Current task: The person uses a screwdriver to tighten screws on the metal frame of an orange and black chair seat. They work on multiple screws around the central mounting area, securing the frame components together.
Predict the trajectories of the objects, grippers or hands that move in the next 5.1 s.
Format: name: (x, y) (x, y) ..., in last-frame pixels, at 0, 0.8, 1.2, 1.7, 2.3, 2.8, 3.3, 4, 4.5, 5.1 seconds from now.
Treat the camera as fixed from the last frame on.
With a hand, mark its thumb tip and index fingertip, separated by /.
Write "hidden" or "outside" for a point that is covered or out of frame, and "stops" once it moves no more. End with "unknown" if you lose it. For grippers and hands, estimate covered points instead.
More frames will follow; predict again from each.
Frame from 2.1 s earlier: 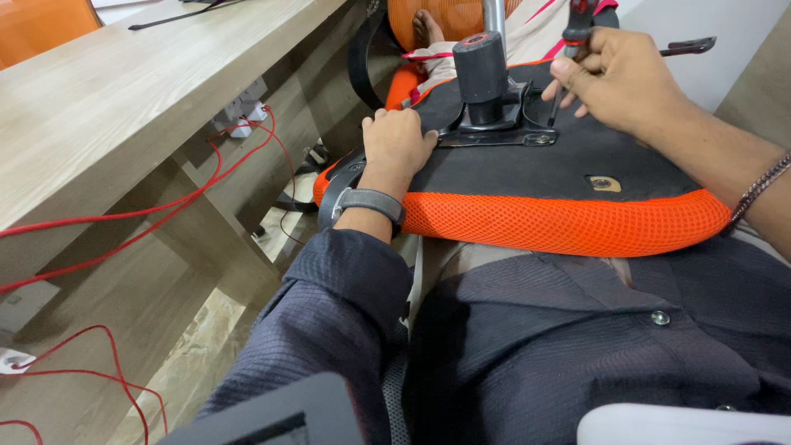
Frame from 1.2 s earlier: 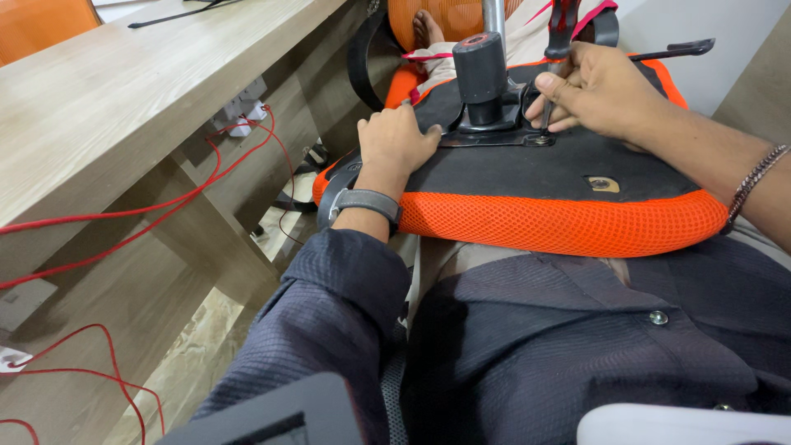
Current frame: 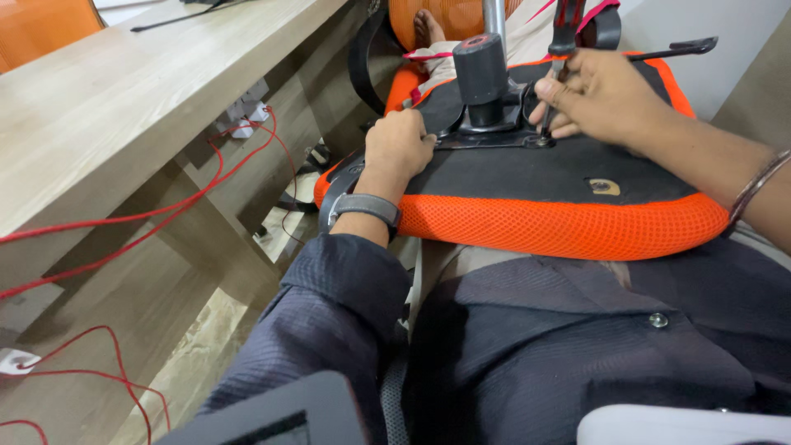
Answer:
red and black screwdriver: (560, 56) (558, 56) (551, 59) (547, 62) (552, 57) (539, 65) (563, 57) (547, 54) (534, 62) (555, 62)
left hand: (433, 141)/(420, 140) (439, 138)/(414, 137) (428, 142)/(416, 138) (444, 134)/(424, 136) (447, 135)/(434, 135) (503, 150)/(493, 144) (541, 148)/(530, 134) (531, 135)/(527, 123) (547, 141)/(532, 138) (556, 129)/(542, 140)
right hand: (544, 86)/(543, 94) (539, 89)/(538, 100) (534, 94)/(534, 99) (533, 97)/(548, 104) (539, 99)/(550, 97) (531, 110)/(549, 107) (549, 101)/(549, 102) (539, 103)/(542, 107) (533, 104)/(542, 101) (539, 94)/(542, 90)

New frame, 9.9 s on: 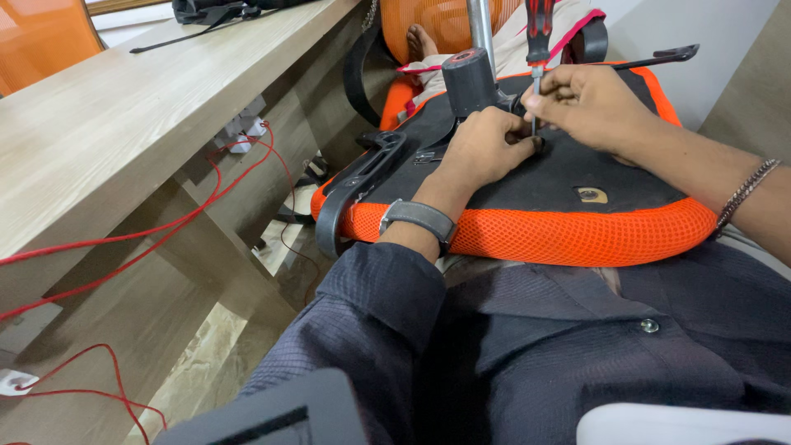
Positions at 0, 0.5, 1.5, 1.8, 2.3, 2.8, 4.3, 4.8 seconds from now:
left hand: (537, 144)/(529, 137) (539, 146)/(528, 139) (541, 145)/(526, 140) (540, 146)/(527, 139) (541, 146)/(524, 144) (542, 149)/(525, 140) (517, 153)/(497, 144) (518, 153)/(498, 144)
right hand: (531, 106)/(531, 105) (540, 102)/(526, 81) (536, 106)/(545, 65) (538, 98)/(561, 68) (528, 105)/(542, 98) (531, 103)/(539, 91) stops

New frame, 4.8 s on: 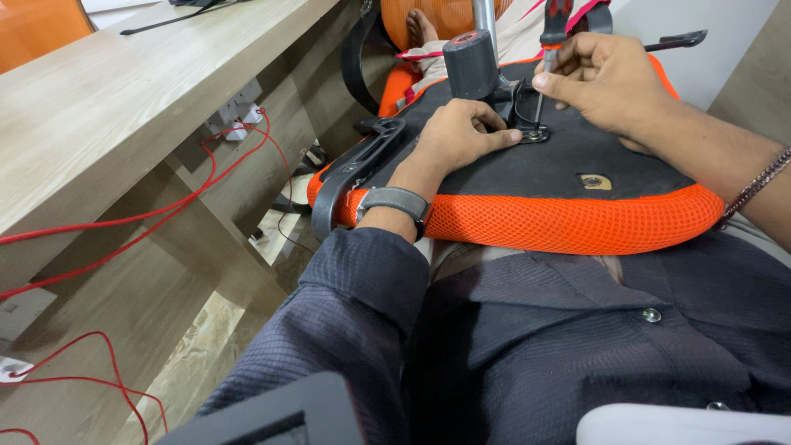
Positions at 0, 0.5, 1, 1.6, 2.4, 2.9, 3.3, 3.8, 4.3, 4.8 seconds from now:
red and black screwdriver: (551, 46) (560, 44) (567, 44) (569, 45) (562, 47) (574, 44) (564, 46) (558, 45) (546, 45) (560, 41)
left hand: (519, 141)/(499, 131) (519, 140)/(499, 132) (518, 142)/(498, 133) (519, 141)/(499, 132) (518, 140)/(498, 132) (519, 141)/(498, 133) (525, 141)/(498, 135) (529, 135)/(499, 134) (508, 99)/(491, 127) (510, 127)/(501, 122)
right hand: (539, 82)/(547, 72) (538, 79)/(546, 74) (544, 80)/(553, 62) (542, 78)/(554, 68) (542, 84)/(549, 49) (550, 79)/(563, 44) (545, 73)/(555, 52) (545, 70)/(559, 40) (535, 82)/(549, 69) (540, 84)/(546, 74)

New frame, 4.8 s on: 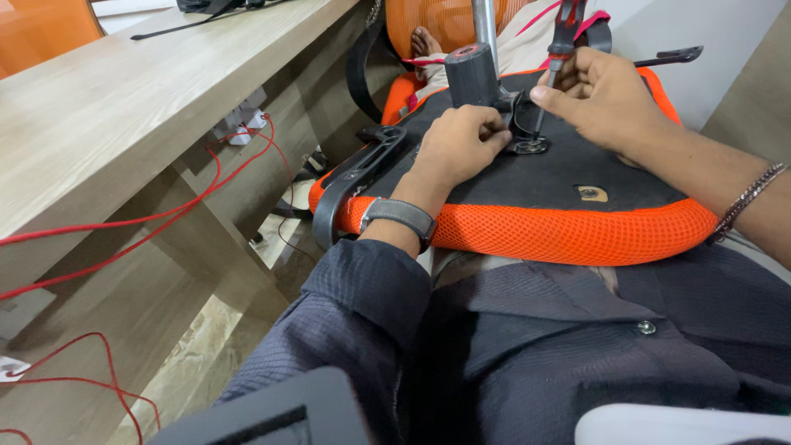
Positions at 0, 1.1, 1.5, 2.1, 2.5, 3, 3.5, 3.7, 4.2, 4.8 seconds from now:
red and black screwdriver: (559, 56) (554, 57) (566, 57) (553, 53) (491, 16) (481, 82) stops
left hand: (510, 138)/(501, 133) (504, 150)/(487, 140) (595, 193)/(553, 174) (551, 71)/(534, 49) (524, 6)/(506, 9) (502, 81)/(488, 80) (502, 83)/(483, 75) (502, 83)/(482, 70) (500, 82)/(483, 79) (500, 82)/(478, 71)
right hand: (539, 97)/(546, 87) (538, 96)/(544, 94) (543, 92)/(547, 92) (551, 89)/(537, 81) (526, 150)/(545, 136) (531, 146)/(535, 134) (529, 143)/(526, 126) (533, 138)/(526, 127) (535, 140)/(526, 126) (528, 146)/(527, 129)

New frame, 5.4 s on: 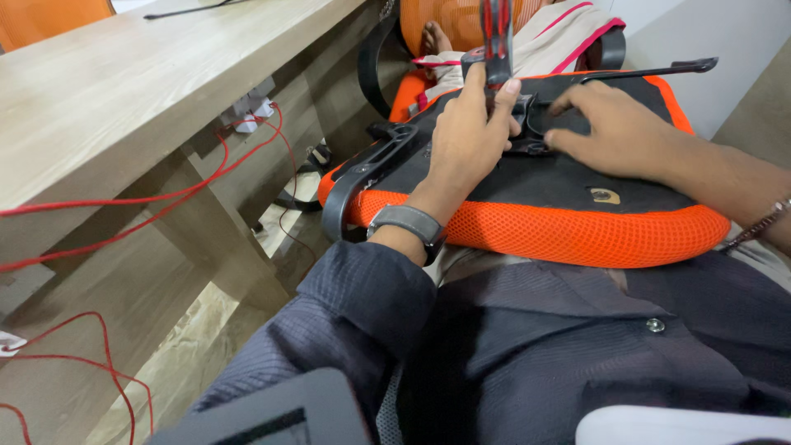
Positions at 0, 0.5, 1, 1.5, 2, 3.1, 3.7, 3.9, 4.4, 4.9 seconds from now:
left hand: (517, 83)/(496, 71) (513, 80)/(500, 73) (505, 80)/(493, 84) (502, 99)/(495, 84) (500, 113)/(492, 94) (506, 111)/(483, 112) (506, 112)/(487, 109) (507, 112)/(488, 106) (507, 113)/(486, 109) (505, 117)/(486, 116)
right hand: (555, 144)/(559, 115) (592, 140)/(606, 126) (578, 145)/(590, 128) (589, 149)/(600, 130) (537, 155)/(541, 138) (544, 148)/(536, 136) (536, 154)/(535, 130) (546, 147)/(536, 140) stops

